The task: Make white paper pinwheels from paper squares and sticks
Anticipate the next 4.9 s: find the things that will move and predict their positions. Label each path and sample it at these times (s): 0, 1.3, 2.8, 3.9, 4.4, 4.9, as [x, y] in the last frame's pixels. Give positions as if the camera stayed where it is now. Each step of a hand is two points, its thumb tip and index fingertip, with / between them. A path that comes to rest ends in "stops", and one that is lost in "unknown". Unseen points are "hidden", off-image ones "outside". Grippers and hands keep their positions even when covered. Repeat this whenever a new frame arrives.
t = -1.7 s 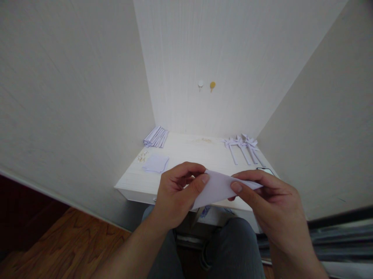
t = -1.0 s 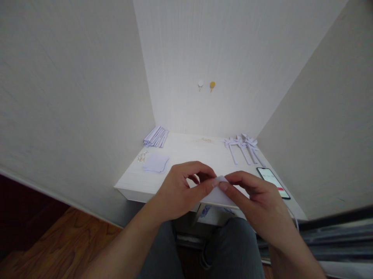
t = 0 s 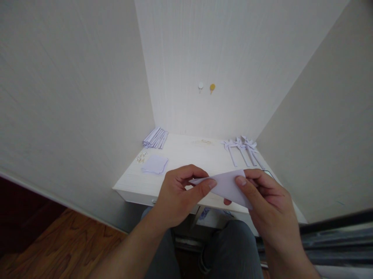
white paper square: [228, 187] [227, 183] [230, 186] [214, 207] [217, 119] [212, 118]
left hand: [216, 181]/[211, 185] [217, 178]/[208, 177] [210, 176]/[213, 181] [207, 195]/[197, 201] [217, 114]/[209, 124] [211, 117]/[206, 124]
right hand: [236, 178]/[235, 178] [231, 177]/[228, 188] [228, 181]/[226, 185] [209, 209]/[207, 205] [213, 124]/[211, 126] [208, 125]/[210, 128]

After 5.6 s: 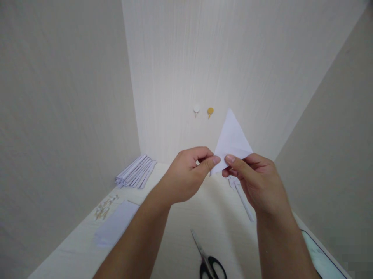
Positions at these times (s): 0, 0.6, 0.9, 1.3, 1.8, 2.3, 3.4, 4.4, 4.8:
white paper square: [231, 144] [237, 141] [238, 145] [222, 153] [219, 149] [226, 145] [221, 153] [225, 183] [224, 189]
left hand: [222, 158]/[215, 172] [222, 163]/[212, 177] [223, 167]/[214, 176] [218, 154]/[215, 159] [216, 149]/[213, 157] [219, 154]/[214, 170] [221, 153]/[214, 162] [228, 170]/[221, 176] [227, 165]/[221, 164]
right hand: [226, 156]/[227, 164] [239, 150]/[236, 155] [240, 150]/[237, 159] [228, 158]/[225, 170] [233, 155]/[230, 161] [240, 152]/[237, 158] [227, 160]/[222, 171] [230, 159]/[229, 163] [225, 163]/[220, 168]

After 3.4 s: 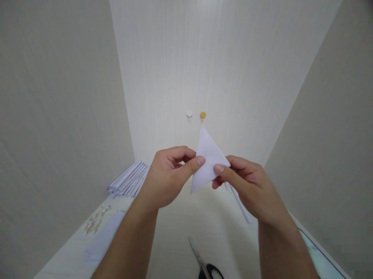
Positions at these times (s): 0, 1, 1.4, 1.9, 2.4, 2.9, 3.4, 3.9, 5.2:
white paper square: [209, 159] [213, 189] [212, 195] [207, 191] [207, 194] [215, 189] [216, 188] [221, 179] [229, 165]
left hand: [208, 159]/[202, 167] [216, 175]/[210, 181] [214, 170]/[209, 170] [207, 165]/[206, 169] [207, 163]/[207, 167] [214, 164]/[212, 170] [211, 168]/[213, 178] [215, 170]/[210, 186] [207, 163]/[199, 179]
right hand: [214, 166]/[211, 176] [217, 164]/[216, 168] [212, 168]/[208, 174] [209, 169]/[202, 169] [207, 170]/[200, 172] [214, 163]/[211, 168] [215, 161]/[215, 169] [220, 157]/[220, 166] [223, 159]/[221, 165]

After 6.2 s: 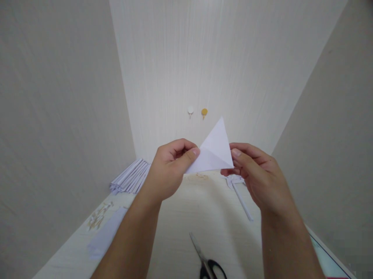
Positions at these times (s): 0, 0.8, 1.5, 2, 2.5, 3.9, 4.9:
white paper square: [214, 151] [226, 157] [216, 154] [212, 155] [213, 152] hidden hidden
left hand: [202, 150]/[198, 158] [215, 159]/[213, 151] [211, 151]/[206, 160] [210, 150]/[206, 163] [210, 148]/[205, 160] unknown
right hand: [231, 150]/[225, 148] [221, 153]/[223, 151] [214, 157]/[215, 156] [212, 159]/[214, 155] [212, 159]/[213, 154] unknown

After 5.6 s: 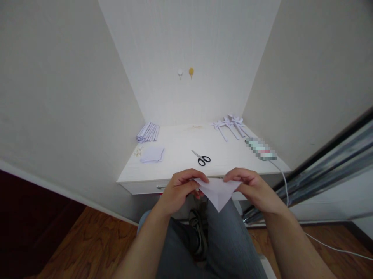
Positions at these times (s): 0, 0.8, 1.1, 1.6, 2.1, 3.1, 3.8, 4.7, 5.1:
white paper square: [219, 191] [206, 191] [198, 188] [189, 200] [166, 194] [144, 163] [184, 168] [171, 158] [173, 161]
black-handled scissors: [200, 157] [200, 157] [200, 157] [200, 157] [200, 158] [207, 195] [240, 155] [222, 186] [216, 198]
left hand: [202, 183]/[206, 182] [193, 184]/[190, 170] [186, 177]/[183, 178] [181, 192]/[178, 175] [166, 187]/[169, 187] [145, 167]/[144, 161] [175, 172]/[176, 169] [161, 168]/[162, 186] [163, 169]/[163, 189]
right hand: [225, 187]/[223, 183] [212, 188]/[211, 186] [208, 192]/[206, 185] [198, 190]/[198, 194] [197, 168]/[198, 170] [200, 207]/[201, 207] [203, 179]/[211, 173] [203, 212]/[209, 209] [197, 230]/[210, 220]

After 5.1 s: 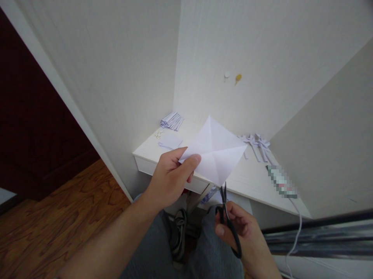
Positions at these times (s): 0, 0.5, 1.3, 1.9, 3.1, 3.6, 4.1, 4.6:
white paper square: [213, 151] [215, 153] [215, 155] [214, 156] [220, 164] stops
left hand: [199, 155]/[192, 174] [202, 157]/[194, 175] [203, 159]/[195, 176] [202, 158]/[196, 175] [208, 166]/[202, 182] [206, 164]/[199, 180] [204, 165]/[198, 181] [205, 167]/[198, 184]
right hand: [209, 229]/[221, 226] [209, 229]/[222, 228] [213, 224]/[224, 229] [214, 225]/[228, 231] [213, 225]/[223, 228] [215, 221]/[226, 226] stops

